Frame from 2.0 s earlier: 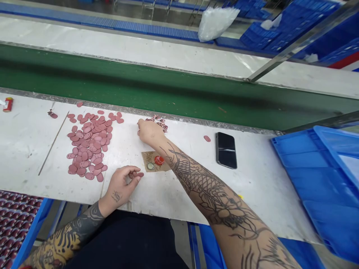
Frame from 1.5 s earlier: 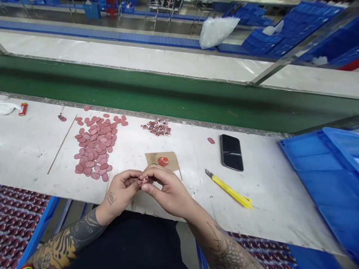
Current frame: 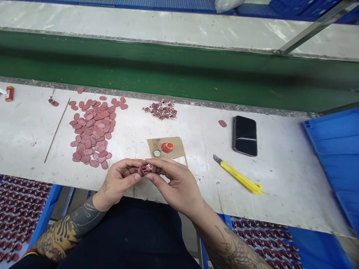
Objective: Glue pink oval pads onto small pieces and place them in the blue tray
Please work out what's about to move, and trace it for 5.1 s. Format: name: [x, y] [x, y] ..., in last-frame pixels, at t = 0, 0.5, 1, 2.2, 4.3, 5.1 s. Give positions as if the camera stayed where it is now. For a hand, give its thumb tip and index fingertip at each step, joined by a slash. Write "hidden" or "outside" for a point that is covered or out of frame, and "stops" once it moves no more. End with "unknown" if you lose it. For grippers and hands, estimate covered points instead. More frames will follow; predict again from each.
pink oval pad: [142, 171] [141, 169] [141, 170] [142, 169] outside hidden
small maroon and white figurine: [148, 168] [147, 166] [146, 168] [147, 166] outside hidden
left hand: [141, 175]/[141, 165] [141, 174]/[141, 165] [141, 174]/[143, 165] [142, 174]/[144, 165] [169, 192]/[179, 195] [160, 200]/[161, 202]
right hand: [148, 173]/[142, 162] [147, 172]/[140, 160] [147, 172]/[139, 160] [146, 171]/[141, 161] outside [203, 167]/[203, 156]

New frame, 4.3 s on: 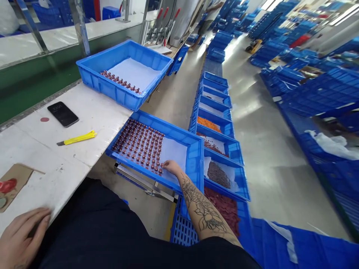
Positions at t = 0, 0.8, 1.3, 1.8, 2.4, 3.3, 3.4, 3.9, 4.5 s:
short wooden glue stick: [37, 170] [37, 170] [44, 169] [22, 180] [44, 185] [16, 201] [15, 201] [20, 212] [23, 211]
pink oval pad: hidden hidden outside outside [8, 236] [14, 231] stops
left hand: [45, 220]/[49, 212] [24, 248]/[26, 248] outside outside [4, 238]/[10, 236] [10, 234]/[18, 230] [11, 233]/[17, 230] stops
right hand: [160, 164]/[161, 162] [44, 177]/[40, 169] [45, 175]/[47, 169] [19, 196]/[12, 192] [33, 197]/[36, 197] [5, 211]/[7, 212] [5, 211]/[6, 212] [14, 221]/[10, 225] [15, 220]/[16, 222]

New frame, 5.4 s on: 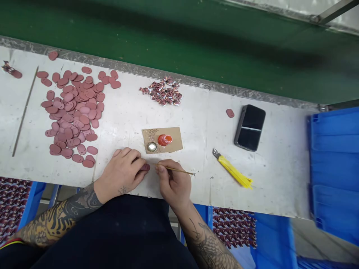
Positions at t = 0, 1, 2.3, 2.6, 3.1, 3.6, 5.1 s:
short wooden glue stick: [175, 169] [180, 166] [169, 170] [168, 169] [198, 145] [189, 159] [189, 159]
pink oval pad: [146, 167] [146, 168] [146, 166] [145, 167] [145, 166] [143, 166] [131, 176]
small maroon and white figurine: hidden hidden hidden hidden hidden [159, 100] [142, 191]
left hand: [145, 169]/[142, 167] [146, 168]/[143, 167] [146, 168]/[143, 165] [145, 168]/[142, 165] [144, 166]/[143, 166] [142, 166]/[144, 165] [132, 181]/[135, 165]
right hand: [160, 166]/[158, 165] [163, 162]/[161, 161] [157, 168]/[154, 171] [156, 169]/[153, 171] [198, 156]/[188, 145] [161, 103]/[156, 100] [139, 198]/[142, 191]

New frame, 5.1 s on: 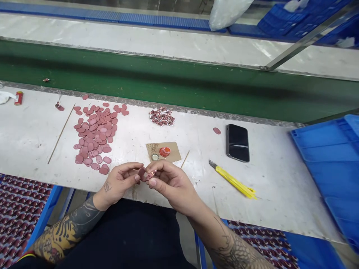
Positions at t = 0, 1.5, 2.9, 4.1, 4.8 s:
right hand: [148, 178]/[150, 175] [148, 177]/[147, 166] [147, 180]/[148, 172] stops

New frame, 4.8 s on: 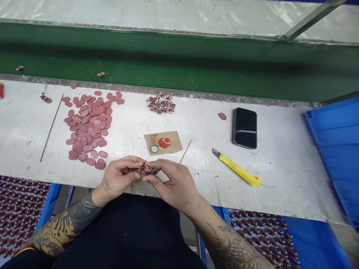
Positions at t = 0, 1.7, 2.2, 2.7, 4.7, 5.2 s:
short wooden glue stick: [186, 152] [186, 152] [186, 152] [186, 152] [200, 142] [201, 143]
pink oval pad: [142, 171] outside outside hidden hidden hidden
small maroon and white figurine: [147, 170] outside outside hidden hidden hidden
right hand: [144, 175]/[145, 167] outside outside unknown

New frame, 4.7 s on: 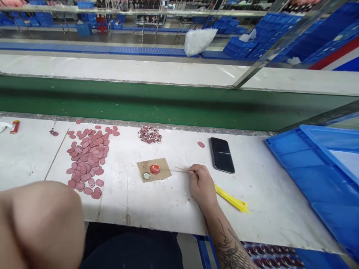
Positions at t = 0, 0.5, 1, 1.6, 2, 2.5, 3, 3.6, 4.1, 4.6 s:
short wooden glue stick: [185, 170] [186, 168] [191, 168] [195, 169] [195, 168] [199, 172] [204, 178] [164, 179] [160, 181] [163, 191]
pink oval pad: hidden hidden hidden hidden hidden [84, 164] [101, 177] [120, 182] [136, 187] [143, 194]
pile of pink oval pads: [89, 158] [89, 158] [89, 158] [93, 148] [97, 147] [100, 146] stops

